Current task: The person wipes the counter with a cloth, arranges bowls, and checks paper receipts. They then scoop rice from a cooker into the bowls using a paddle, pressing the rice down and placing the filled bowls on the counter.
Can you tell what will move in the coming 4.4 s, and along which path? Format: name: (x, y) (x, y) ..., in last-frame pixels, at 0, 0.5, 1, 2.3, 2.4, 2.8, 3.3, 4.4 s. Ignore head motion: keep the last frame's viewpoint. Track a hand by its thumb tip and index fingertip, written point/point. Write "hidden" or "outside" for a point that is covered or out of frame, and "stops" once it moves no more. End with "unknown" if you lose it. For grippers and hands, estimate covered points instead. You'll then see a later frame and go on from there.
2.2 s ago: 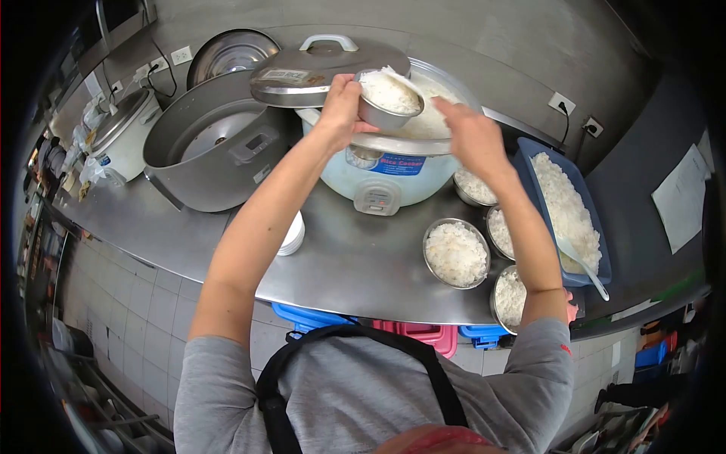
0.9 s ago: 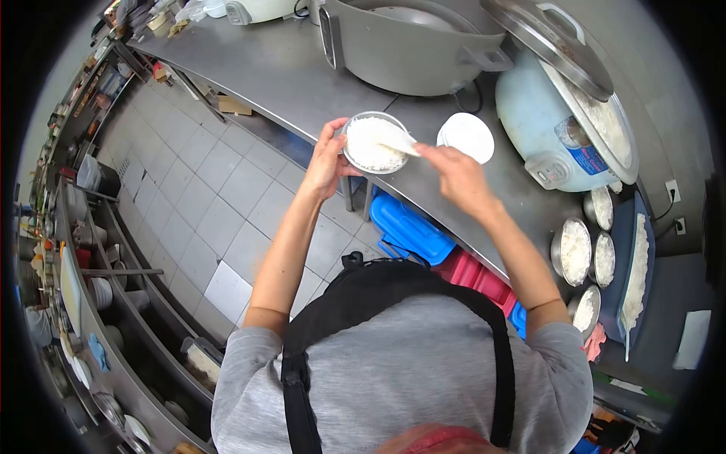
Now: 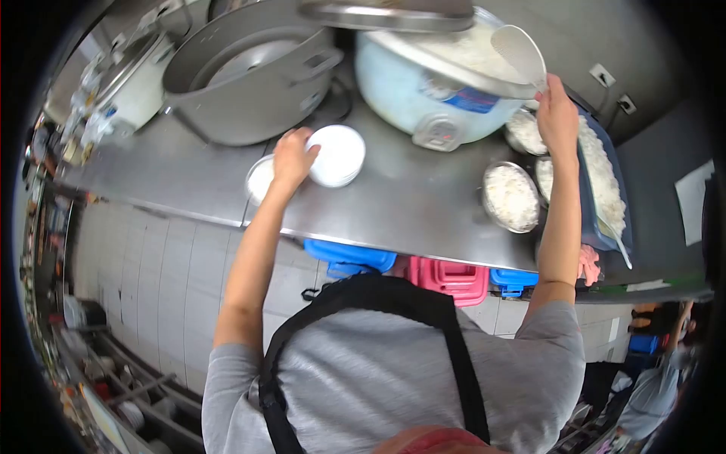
white plastic rice paddle: (522, 59) (522, 30) (501, 43) (521, 11) (530, 24) hidden hidden (543, 13)
white bowl: (336, 154) (332, 153) (317, 116) (493, 20) (483, 20) (452, 4) (441, 2) (509, 22)
left hand: (315, 149)/(309, 138) (315, 139)/(309, 128) (300, 111)/(314, 107) outside/(487, 6) outside/(468, 4) outside outside (495, 1)/(508, 11)
right hand: (543, 89)/(542, 76) (540, 38)/(536, 36) (512, 37)/(511, 37) (552, 34)/(546, 26) (551, 33)/(548, 27) (528, 52)/(530, 51) (514, 60)/(519, 64) (573, 53)/(558, 32)

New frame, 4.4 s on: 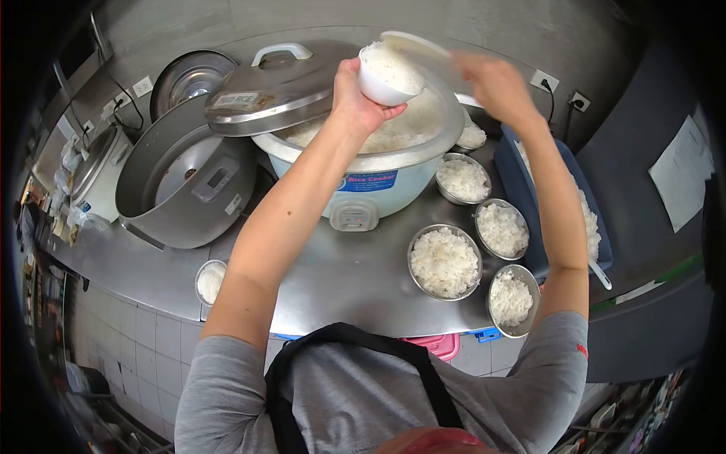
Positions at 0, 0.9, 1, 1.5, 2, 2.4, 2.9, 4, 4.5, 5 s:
white plastic rice paddle: (422, 48) (407, 107) (403, 105) (415, 84) (380, 74) (366, 77) (299, 130) (375, 131) (444, 97) (397, 68)
white bowl: (389, 75) (325, 76) (302, 81) (322, 90) (362, 85) (355, 89) (224, 119) (172, 284) (170, 274) (170, 274)
left hand: (359, 60)/(386, 61) (273, 71)/(314, 66) (252, 79)/(291, 70) (278, 87)/(312, 78) (327, 76)/(357, 70) (319, 75)/(351, 74) (176, 135)/(213, 104) (152, 291)/(162, 287) (203, 258)/(196, 247) (246, 251)/(237, 242)
right hand: (470, 83)/(446, 64) (428, 100)/(427, 101) (421, 99)/(423, 105) (440, 85)/(436, 92) (439, 96)/(425, 76) (418, 99)/(401, 82) (329, 160)/(321, 135) (401, 203)/(402, 169) (473, 105)/(466, 96) (413, 61)/(409, 59)

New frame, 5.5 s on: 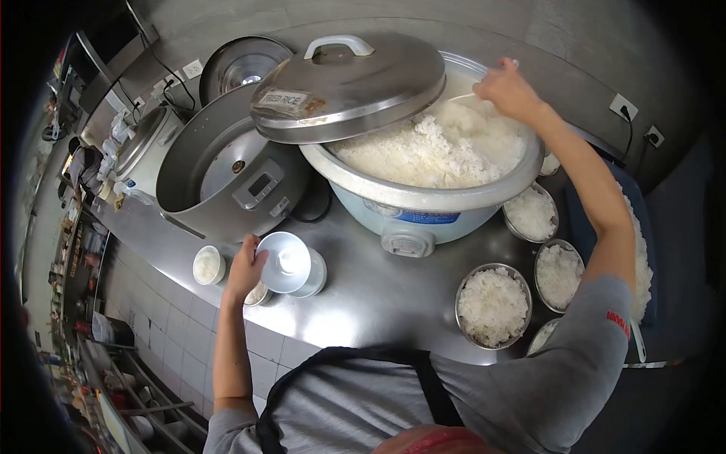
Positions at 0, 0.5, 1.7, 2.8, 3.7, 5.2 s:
white plastic rice paddle: (467, 107) (480, 122) (500, 80) (487, 115) (482, 130) (497, 98)
white bowl: (282, 261) (243, 280) (427, 118) (359, 108) (356, 125) (403, 131)
left hand: (265, 252)/(261, 244) (216, 272)/(250, 253) (390, 73)/(426, 91) (302, 78)/(368, 86) (301, 89)/(362, 97) (370, 83)/(394, 104)
right hand: (487, 90)/(485, 89) (496, 118)/(501, 122) (524, 83)/(521, 89) (498, 107)/(497, 109) (501, 122)/(508, 130) (506, 95)/(504, 100)

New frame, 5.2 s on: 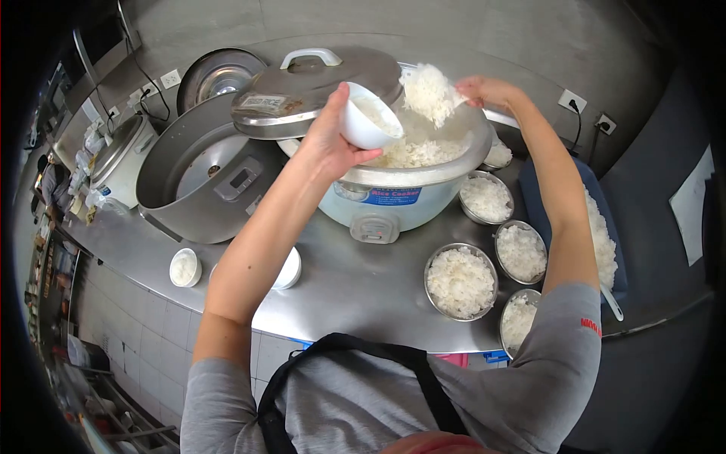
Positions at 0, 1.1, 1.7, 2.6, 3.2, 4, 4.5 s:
white plastic rice paddle: (447, 96) (445, 105) (420, 114) (461, 70) (452, 86) (437, 117) (436, 85)
white bowl: (370, 117) (366, 79) (325, 113) (395, 100) (387, 93) (337, 105) (393, 101)
left hand: (345, 82)/(362, 102) (324, 57)/(359, 65) (279, 94)/(326, 100) (354, 77)/(388, 86) (349, 70)/(380, 77) (294, 89)/(335, 90) (361, 79)/(389, 83)
right hand: (455, 93)/(453, 98) (470, 101)/(461, 96) (431, 109)/(438, 114) (476, 77)/(472, 82) (478, 92)/(469, 82) (452, 110)/(458, 115) (465, 105)/(455, 92)

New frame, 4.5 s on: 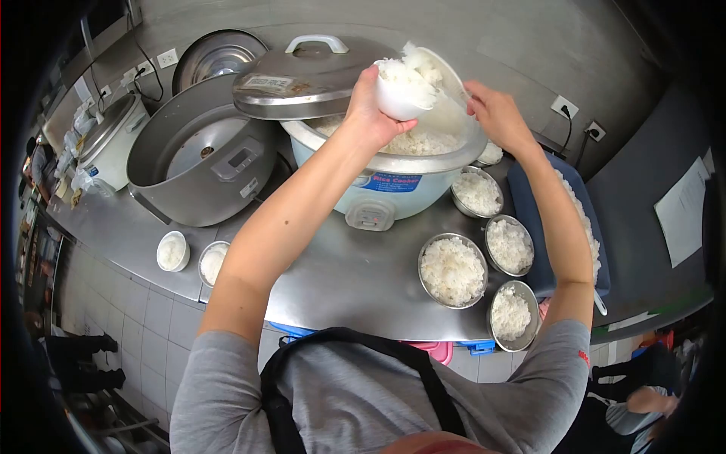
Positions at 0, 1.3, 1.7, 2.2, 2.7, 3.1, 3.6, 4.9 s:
white plastic rice paddle: (445, 79) (421, 36) (421, 59) (430, 64) (260, 90) (145, 216) (153, 271) (151, 286)
white bowl: (404, 91) (332, 63) (369, 59) (379, 66) (258, 116) (165, 224) (160, 262) (164, 275)
left hand: (376, 67)/(400, 73) (257, 59)/(314, 47) (319, 40)/(364, 42) (334, 43)/(380, 47) (188, 112)/(231, 100) (116, 250)/(139, 221) (118, 287)/(140, 259) (139, 297)/(146, 273)
right hand: (470, 101)/(462, 88) (467, 70)/(443, 43) (488, 84)/(448, 60) (453, 88)/(447, 75) (327, 89)/(275, 80) (193, 191)/(147, 205) (190, 272)/(166, 264) (189, 306)/(167, 292)

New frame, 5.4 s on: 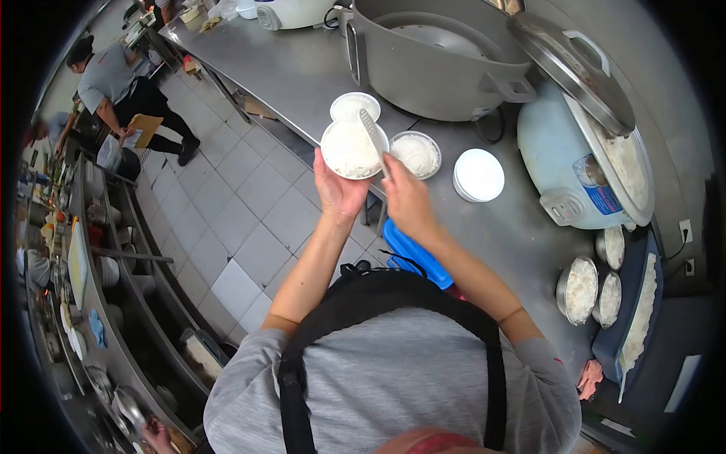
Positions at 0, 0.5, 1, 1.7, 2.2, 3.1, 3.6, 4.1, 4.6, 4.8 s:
white plastic rice paddle: (373, 136) (452, 152) (620, 208) (645, 187) (625, 183) (637, 186) (663, 157) (645, 175) (629, 171) (632, 179)
white bowl: (354, 149) (303, 119) (332, 86) stops
white bowl: (479, 175) (479, 175) (479, 175) (479, 175) (494, 159) (630, 130) (653, 164) (650, 141) (646, 129) (650, 133)
left hand: (312, 148)/(343, 130) (277, 120)/(294, 115) (321, 88)/(320, 88) (468, 161)/(470, 149) (477, 148)/(473, 138) (610, 87)/(613, 104) (656, 131)/(649, 146) (644, 106)/(642, 124) (635, 89)/(639, 117) (639, 93)/(644, 120)
right hand: (392, 175)/(389, 152) (453, 190)/(449, 176) (603, 237)/(605, 225) (660, 190)/(659, 190) (634, 186)/(637, 192) (641, 188)/(646, 193) (673, 157)/(671, 163) (655, 167)/(653, 166) (640, 173)/(638, 174) (637, 175)/(635, 179)

